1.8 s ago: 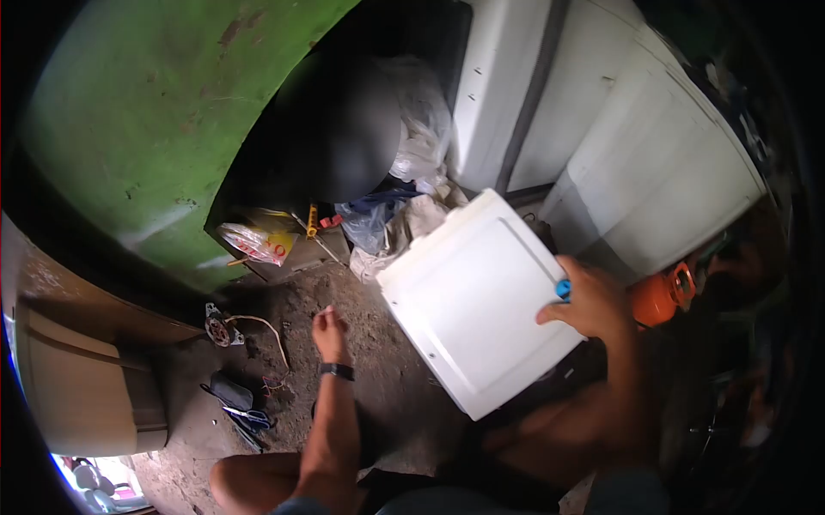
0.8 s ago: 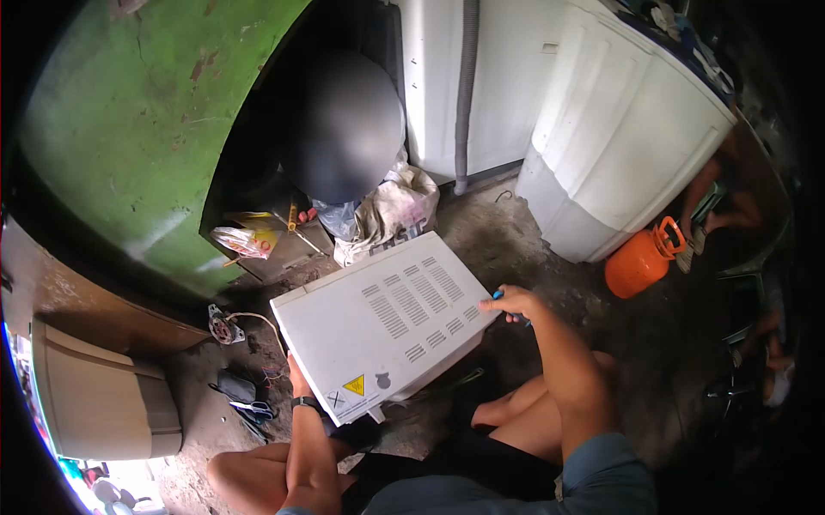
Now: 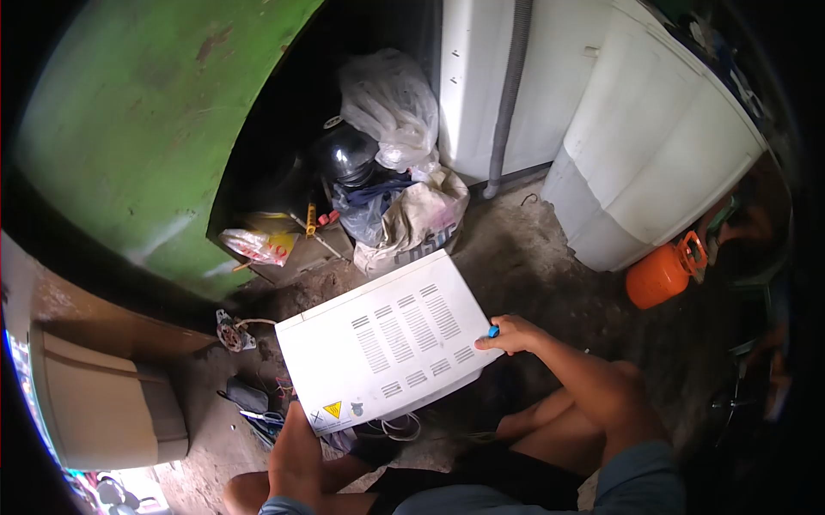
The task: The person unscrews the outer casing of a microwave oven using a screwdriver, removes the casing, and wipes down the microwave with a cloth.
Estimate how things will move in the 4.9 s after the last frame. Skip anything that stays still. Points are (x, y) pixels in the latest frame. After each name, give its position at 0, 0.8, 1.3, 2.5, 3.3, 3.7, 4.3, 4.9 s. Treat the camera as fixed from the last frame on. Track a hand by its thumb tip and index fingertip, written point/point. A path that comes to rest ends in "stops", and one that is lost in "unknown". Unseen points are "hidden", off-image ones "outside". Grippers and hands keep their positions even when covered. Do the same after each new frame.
white microwave oven body: (384, 344) (379, 344) (382, 349) (384, 357) (334, 378) (325, 377) (329, 371) (335, 379)
white vented microwave casing: (384, 340) (380, 340) (384, 345) (383, 346) (332, 369) (322, 367) (327, 364) (333, 371)
blue and black screwdriver: (494, 332) (557, 305) (543, 354) (536, 250) (460, 278) (458, 274) (466, 286) (457, 248)
left hand: (291, 354)/(313, 348) (300, 340)/(280, 321) (301, 343)/(275, 328) (418, 379)/(406, 354) (321, 420)/(327, 394) stops
right hand: (478, 345)/(494, 339) (539, 286)/(531, 286) (544, 314)/(537, 327) (549, 181)/(537, 185) (508, 202)/(482, 216) (505, 201)/(479, 213) (531, 223)/(497, 243) (495, 170)/(473, 193)

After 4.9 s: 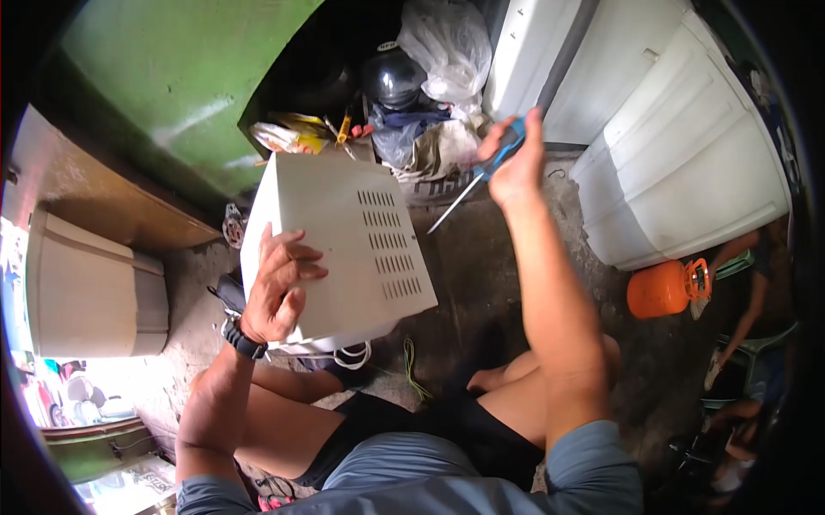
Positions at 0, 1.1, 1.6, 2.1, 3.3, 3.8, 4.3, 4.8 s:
white microwave oven body: (335, 260) (373, 223) (354, 233) (340, 276) (327, 252) (321, 252) (317, 253) (302, 255)
white vented microwave casing: (335, 251) (375, 224) (355, 230) (344, 258) (326, 243) (320, 243) (316, 244) (303, 245)
blue and black screwdriver: (483, 171) hidden hidden hidden (482, 193) (481, 193) (479, 191) (471, 188)
left hand: (306, 294)/(320, 276) (340, 280)/(340, 271) (329, 285)/(338, 268) (314, 299)/(335, 276) (291, 290)/(311, 279) (290, 291)/(308, 279) (288, 292)/(307, 279) (278, 294)/(299, 282)
right hand: (535, 110)/(510, 125) (508, 383)/(516, 385) (521, 373)/(528, 377) (611, 314)/(608, 321) (551, 140)/(520, 147) (549, 140)/(517, 148) (546, 141)/(517, 147) (547, 138)/(511, 137)

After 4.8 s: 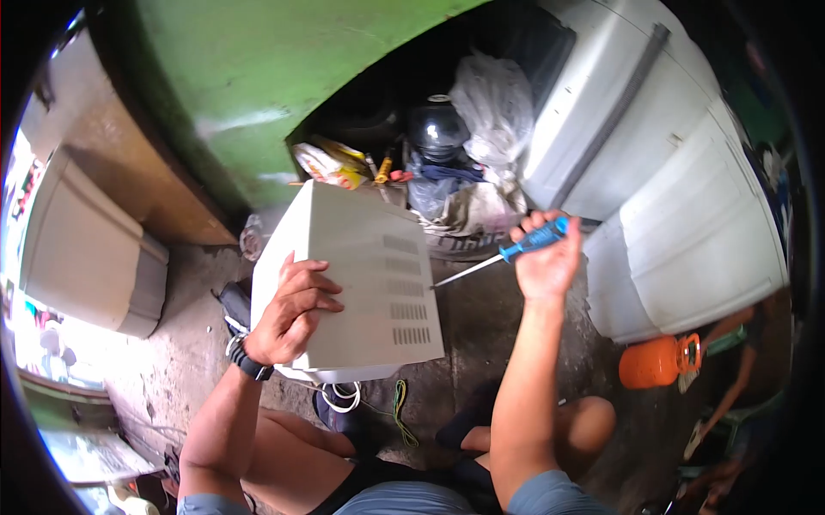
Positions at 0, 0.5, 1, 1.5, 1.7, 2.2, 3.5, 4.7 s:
white microwave oven body: (346, 287) (319, 290) (315, 292) (322, 292) (323, 290) (324, 290) (326, 289) (319, 290)
white vented microwave casing: (348, 278) (324, 280) (319, 282) (327, 282) (329, 280) (329, 279) (332, 279) (323, 280)
blue and black screwdriver: (508, 254) (502, 256) (498, 251) (499, 253) (501, 256) (500, 250) (502, 256) (490, 248)
left hand: (315, 320)/(337, 312) (312, 322)/(336, 314) (309, 321)/(333, 314) (307, 321)/(331, 315) (307, 322)/(332, 314) (307, 320)/(329, 315) (303, 321)/(328, 315) (298, 319)/(322, 315)
right hand: (582, 218)/(552, 214) (584, 221)/(555, 221) (576, 211)/(547, 214) (584, 213)/(554, 212) (583, 216)/(554, 219) (582, 215)/(552, 211) (580, 211)/(556, 211) (577, 199)/(540, 188)

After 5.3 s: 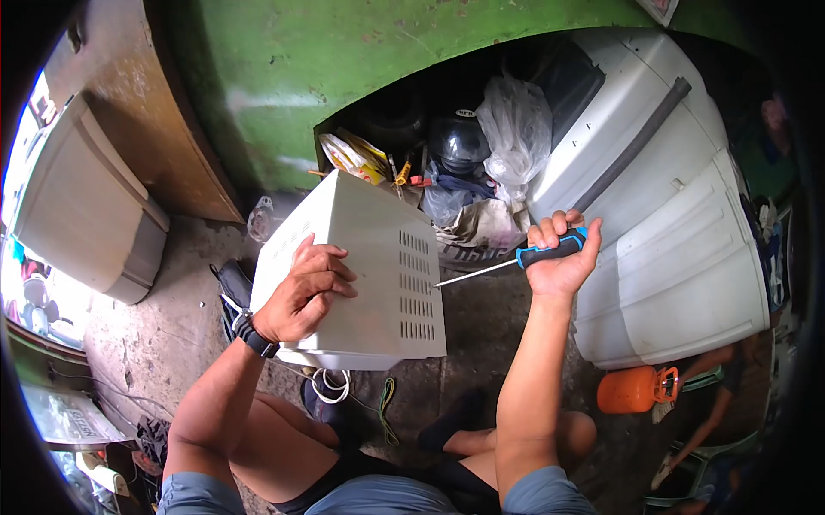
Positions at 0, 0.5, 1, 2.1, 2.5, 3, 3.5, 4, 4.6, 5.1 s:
white microwave oven body: (348, 276) (344, 279) (334, 283) (367, 281) (394, 303) (403, 306) stops
white vented microwave casing: (353, 267) (348, 269) (337, 273) (368, 276) (393, 297) (401, 304) stops
blue and black screwdriver: (522, 257) (494, 241) (515, 259) (472, 317) (485, 357) (495, 386) stops
small metal screw: (436, 286) (358, 276) hidden hidden hidden hidden hidden hidden hidden hidden
left hand: (328, 302)/(350, 295) (359, 301)/(361, 274) (355, 285)/(356, 285) (257, 300)/(261, 305) (297, 299)/(291, 299) (281, 284)/(289, 293) (316, 254)/(315, 258) (298, 318)/(306, 321) (310, 342)/(321, 341) (309, 337)/(318, 343)
right hand: (603, 221)/(573, 220) (608, 193)/(569, 189) (618, 193)/(581, 198) (446, 322)/(457, 294) (493, 326)/(485, 323) (499, 339)/(488, 346) (506, 344)/(497, 348) (492, 341)/(491, 341) (486, 353)/(474, 359) (482, 354)/(473, 358)

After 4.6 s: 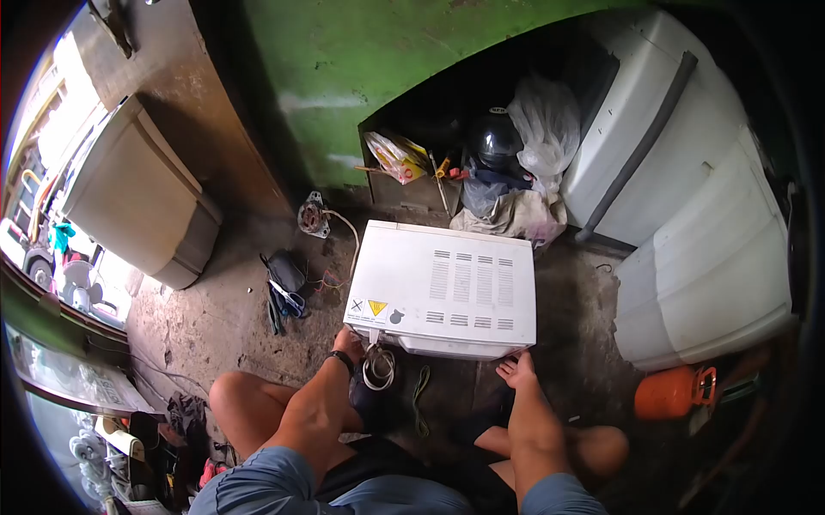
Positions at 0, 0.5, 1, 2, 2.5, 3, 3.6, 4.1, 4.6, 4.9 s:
white vented microwave casing: (442, 286) (442, 288) (449, 287) (448, 283) (445, 282) (448, 283) (443, 291) (441, 300) (499, 238) (562, 246)
left hand: (352, 326)/(362, 326) (350, 320)/(359, 327) (351, 322)/(362, 325) (420, 332)/(429, 336) (386, 313)/(397, 317) (383, 309)/(401, 316) (392, 320)/(402, 321) (403, 333)/(402, 330) (552, 302)/(552, 297) (602, 317)/(595, 280)
right hand: (522, 343)/(511, 350) (519, 345)/(510, 349) (533, 353)/(523, 363) (535, 355)/(520, 362) (535, 355)/(518, 359) (503, 331)/(502, 333) (509, 333)/(512, 330) (518, 343)/(510, 327) (624, 339)/(613, 315) (662, 346)/(658, 322)

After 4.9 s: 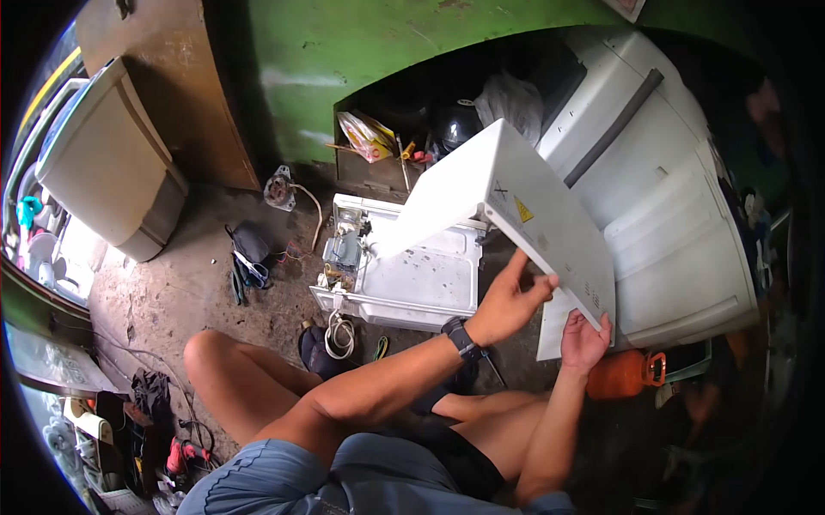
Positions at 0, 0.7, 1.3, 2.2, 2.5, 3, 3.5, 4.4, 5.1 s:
white microwave oven body: (402, 267) (402, 267) (402, 267) (402, 267) (402, 267) (402, 267) (402, 267) (413, 263) (421, 265)
white vented microwave casing: (516, 219) (587, 289) (568, 299) (558, 305) stops
coiled white power cord: (339, 339) (339, 339) (339, 339) (339, 339) (339, 339) (339, 339) (348, 356) (377, 334) (377, 334)
left hand: (549, 275)/(544, 247) (406, 361)/(411, 354) (412, 370)/(416, 363) (355, 304)/(361, 299) (301, 270)/(303, 267) (298, 298)/(308, 297) (336, 335)/(331, 337) (396, 232)/(396, 196) (394, 228)/(388, 214)
right hand: (607, 314)/(603, 293) (615, 346)/(613, 327) (576, 334)/(575, 321) (547, 329)/(526, 337) (466, 327)/(462, 336) (407, 331)/(405, 334) (440, 326)/(435, 331) (388, 291)/(391, 308) (417, 313)/(417, 308)

